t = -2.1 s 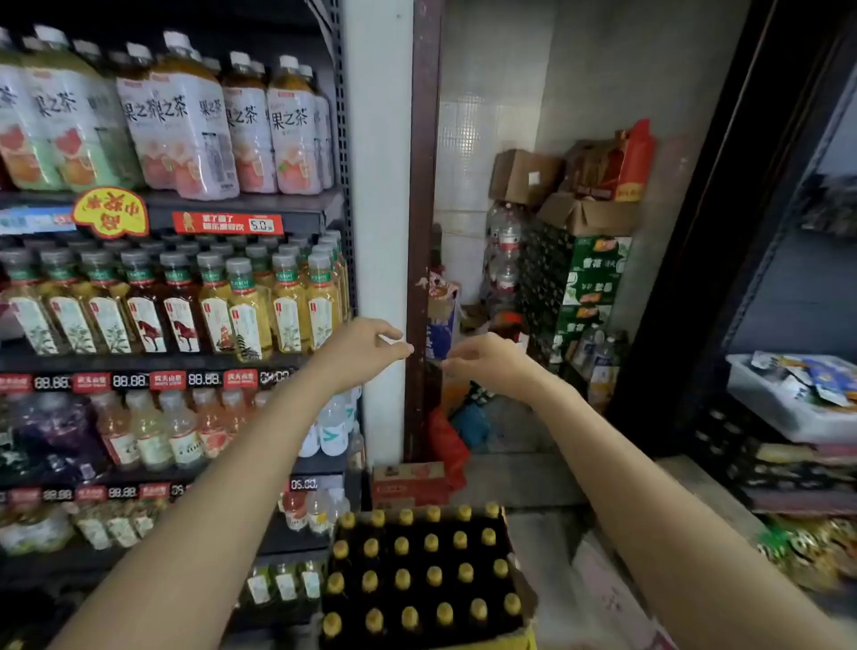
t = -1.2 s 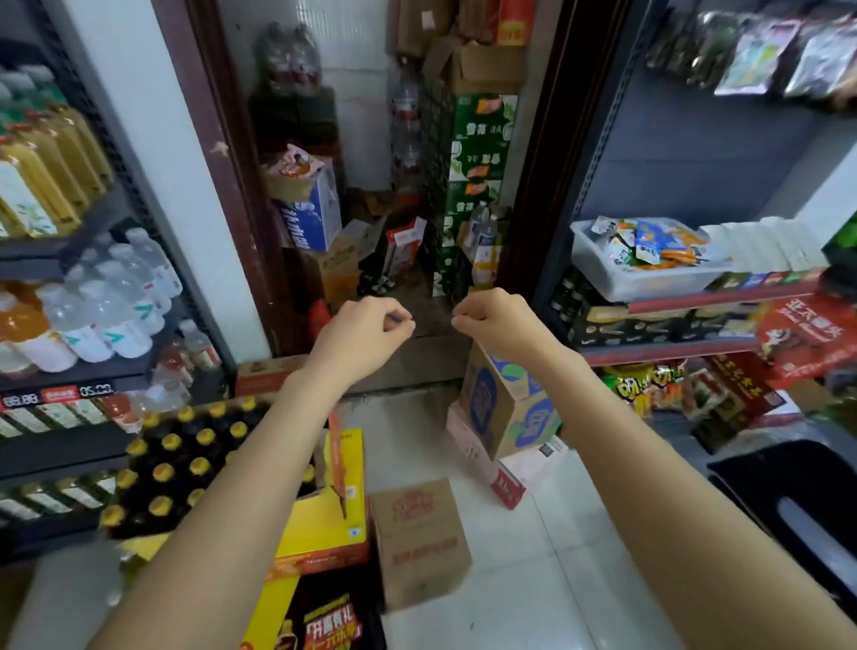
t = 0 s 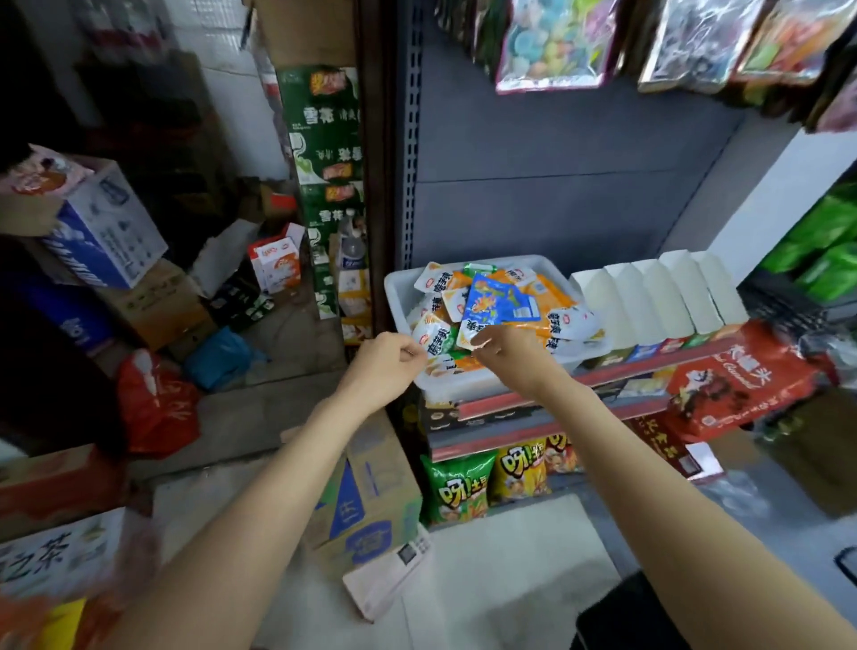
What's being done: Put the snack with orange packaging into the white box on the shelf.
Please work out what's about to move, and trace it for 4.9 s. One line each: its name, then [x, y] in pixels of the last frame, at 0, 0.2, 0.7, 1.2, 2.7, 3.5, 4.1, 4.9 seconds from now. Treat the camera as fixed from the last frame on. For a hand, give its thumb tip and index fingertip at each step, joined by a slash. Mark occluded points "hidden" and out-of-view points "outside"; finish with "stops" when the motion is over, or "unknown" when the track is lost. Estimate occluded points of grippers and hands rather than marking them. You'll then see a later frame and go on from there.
orange snack packet: hidden hidden hidden hidden [769, 216] [748, 225] [715, 261] [707, 256]
left hand: [426, 350]/[431, 355] [453, 329]/[458, 335] [516, 302]/[516, 280] [528, 315]/[514, 278] [697, 244]/[694, 232] [694, 250]/[687, 247] [691, 257]/[683, 254] [655, 246]/[652, 244]
right hand: [477, 348]/[472, 345] [500, 329]/[495, 324] [543, 307]/[545, 286] [557, 313]/[553, 292] [768, 212]/[771, 207] [753, 217]/[742, 217] [720, 248]/[712, 252] [668, 246]/[656, 249]

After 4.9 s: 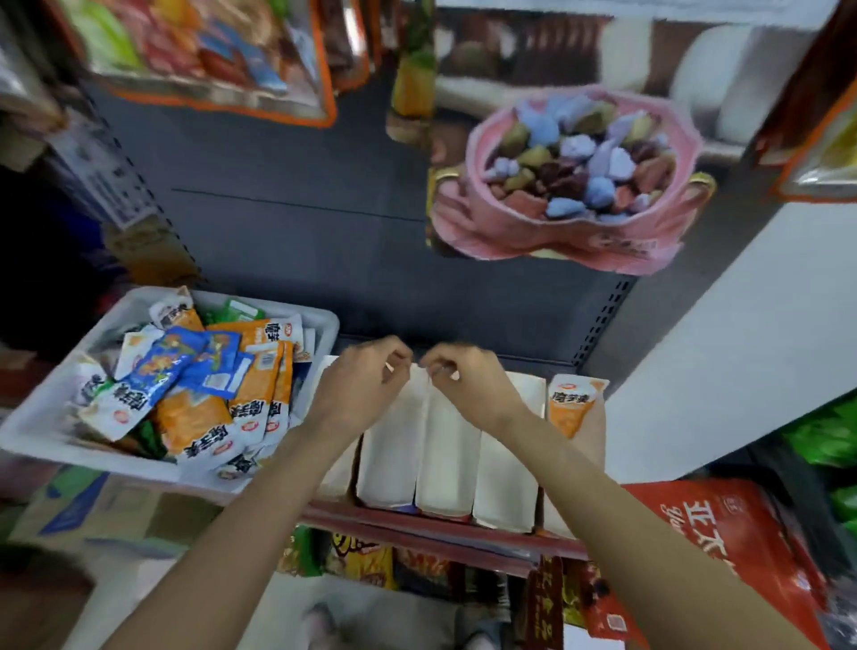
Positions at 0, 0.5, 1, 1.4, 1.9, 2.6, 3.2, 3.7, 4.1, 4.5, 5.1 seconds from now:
orange snack packet: [261, 331] [261, 331] [261, 331] [268, 332] [243, 301] [532, 356] [598, 394] [568, 415] [564, 417] [573, 406] [573, 406]
left hand: [403, 361]/[409, 356] [216, 369]/[222, 327] [207, 367]/[218, 333] [211, 363]/[216, 316] [217, 304]/[225, 295] [499, 361]/[488, 349] [537, 399]/[558, 374] [542, 389]/[552, 382] [547, 375]/[557, 360] [397, 358]/[404, 346] [155, 390]/[165, 338]
right hand: [438, 367]/[421, 365] [250, 376]/[263, 338] [241, 374]/[269, 339] [282, 317]/[290, 319] [236, 266]/[230, 267] [565, 332]/[560, 346] [625, 375]/[609, 361] [592, 396]/[570, 385] [583, 389]/[577, 376] [439, 367]/[426, 355] [174, 386]/[199, 332]

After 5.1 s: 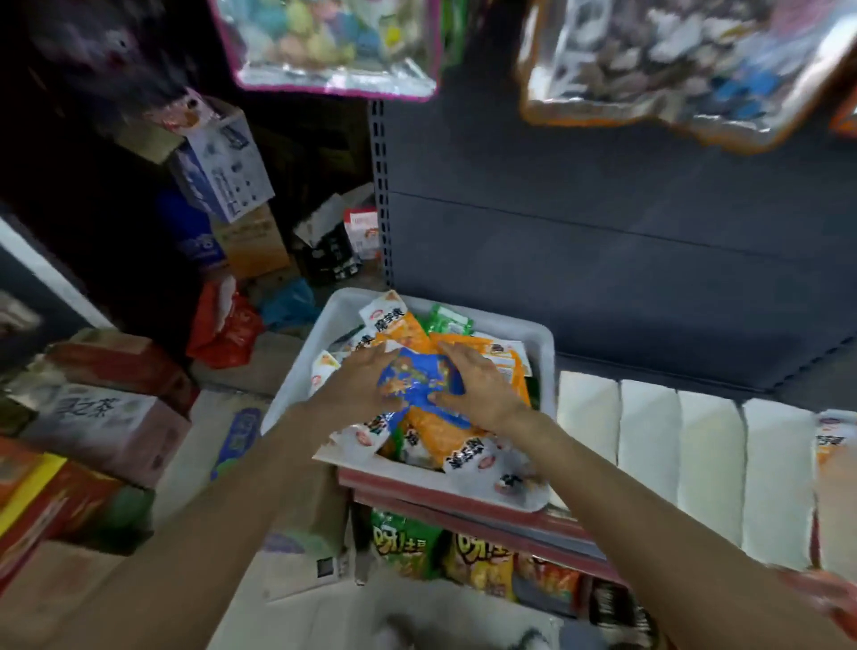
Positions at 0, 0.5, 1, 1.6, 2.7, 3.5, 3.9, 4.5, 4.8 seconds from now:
blue snack packet: [399, 391] [382, 373] [440, 340] [692, 397] [664, 438] [647, 439] [648, 461] stops
left hand: [406, 396]/[402, 344] [379, 385]/[380, 326] [433, 344]/[408, 291] [654, 360]/[648, 339] [634, 430]/[630, 380] [629, 446]/[623, 371] [620, 418]/[622, 387] [421, 396]/[418, 351] [392, 385]/[403, 350]
right hand: [429, 394]/[438, 340] [430, 389]/[438, 343] [468, 351]/[478, 351] [678, 396]/[683, 388] [679, 395]/[687, 393] [666, 381]/[662, 379] [657, 388]/[650, 366] [458, 419]/[452, 371] [442, 419]/[441, 380]

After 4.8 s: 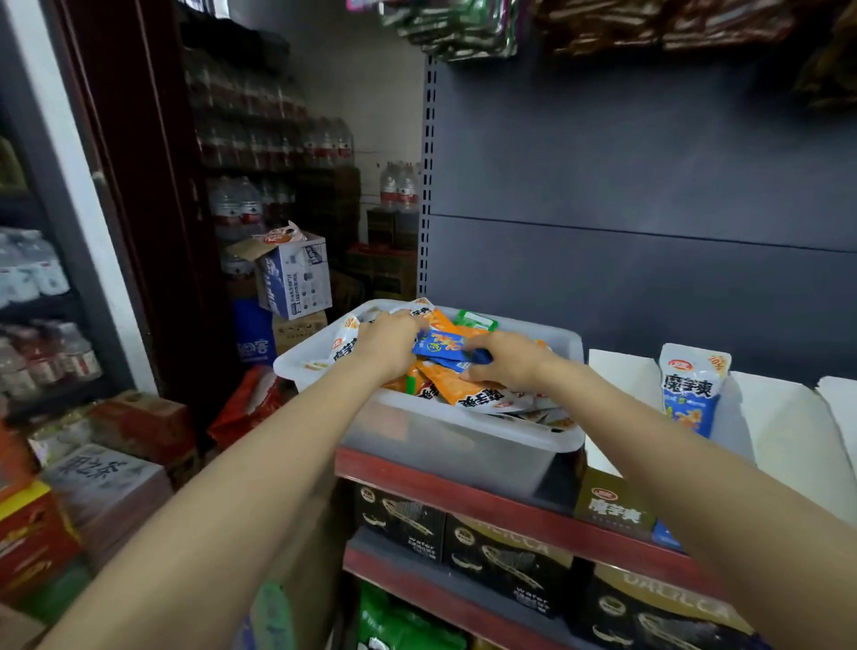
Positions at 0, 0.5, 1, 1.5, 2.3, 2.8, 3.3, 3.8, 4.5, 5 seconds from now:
blue snack packet: [437, 344] [445, 324] [554, 346] [766, 361] [708, 411] [712, 414] [709, 425] stops
blue snack packet: [469, 362] [469, 362] [469, 362] [469, 362] [469, 362] [469, 362] [454, 358] [432, 353] [598, 343] [743, 364]
left hand: [411, 345]/[426, 317] [419, 309]/[416, 296] [545, 329]/[552, 314] [661, 334]/[648, 324] [650, 358]/[663, 340] [647, 353]/[652, 329] [438, 370]/[433, 346] [411, 357]/[400, 317] [573, 348]/[572, 315] [649, 385]/[630, 333]
right hand: [459, 369]/[460, 343] [476, 319]/[470, 327] [566, 353]/[557, 332] [763, 336]/[786, 292] [723, 357]/[705, 348] [695, 357]/[678, 330] [485, 363]/[476, 340] [459, 358]/[457, 361] [602, 364]/[617, 288] [750, 362]/[787, 306]

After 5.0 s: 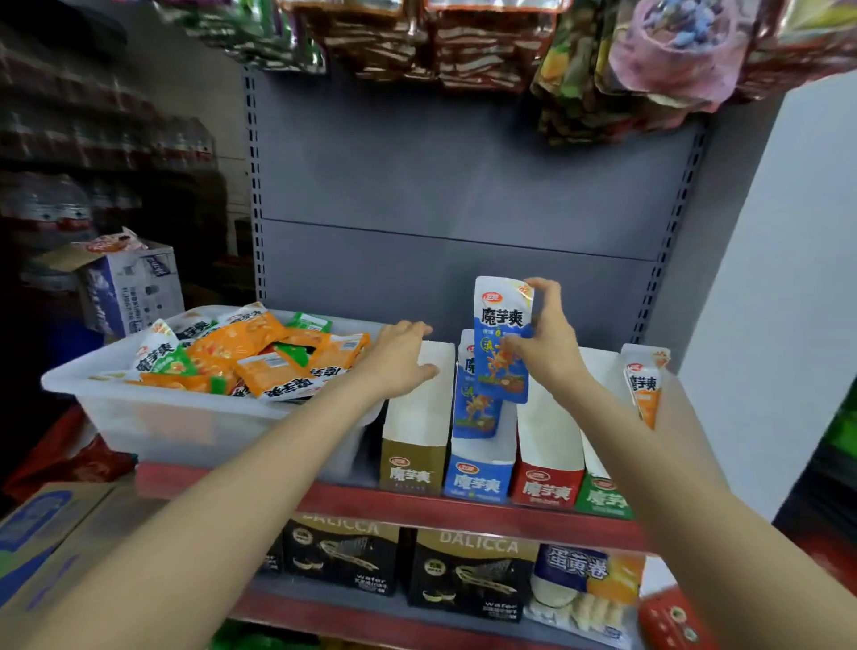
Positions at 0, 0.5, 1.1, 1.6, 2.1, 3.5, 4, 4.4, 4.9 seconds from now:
blue snack packet: [502, 339] [479, 364] [480, 388] [479, 387] [483, 371] stops
orange snack packet: hidden hidden hidden hidden [313, 374] [708, 339] [661, 372] [654, 399] [650, 387]
left hand: [439, 363]/[429, 322] [430, 387]/[424, 328] [420, 377]/[415, 327] [420, 374]/[417, 331] [307, 393]/[297, 371] [624, 339]/[619, 321] [636, 349]/[636, 347] [627, 347]/[640, 348] [586, 330]/[595, 324]
right hand: [502, 337]/[522, 291] [484, 362]/[484, 304] [480, 357]/[483, 343] [474, 355]/[475, 321] [338, 374]/[327, 354] [737, 310]/[742, 317] [680, 349]/[689, 329] [667, 366]/[660, 354] [600, 348]/[590, 334]

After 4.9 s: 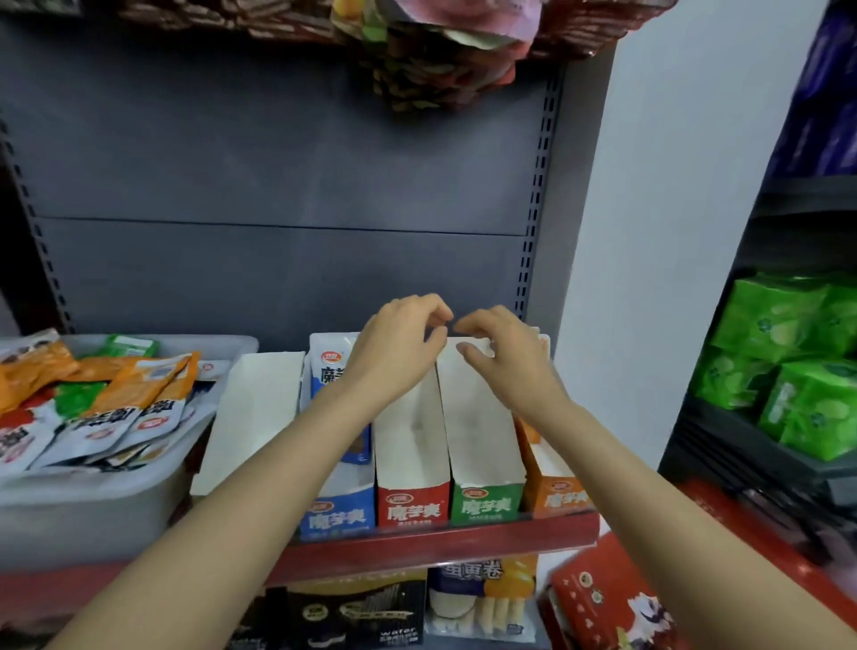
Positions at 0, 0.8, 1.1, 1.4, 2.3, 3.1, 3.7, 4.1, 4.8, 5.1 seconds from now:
orange snack packet: hidden outside outside outside [558, 349] [534, 398] [513, 440] stops
orange snack packet: hidden hidden hidden [143, 398] [143, 398] [143, 398] [143, 398] [129, 391] [102, 379] [134, 333]
left hand: [439, 321]/[450, 313] [107, 454]/[136, 410] [68, 354]/[72, 378] [121, 290]/[127, 285] [503, 352]/[489, 308] [512, 377]/[500, 331] [449, 335]/[454, 310] [205, 355]/[214, 349] [53, 388]/[45, 413] [67, 342]/[48, 304]
right hand: [459, 339]/[450, 324] [140, 412]/[153, 416] [138, 392]/[115, 365] [177, 319]/[168, 327] [573, 311]/[576, 270] [536, 356]/[538, 339] [477, 349]/[464, 327] [260, 379]/[250, 352] [132, 408]/[117, 372] [165, 331]/[150, 340]

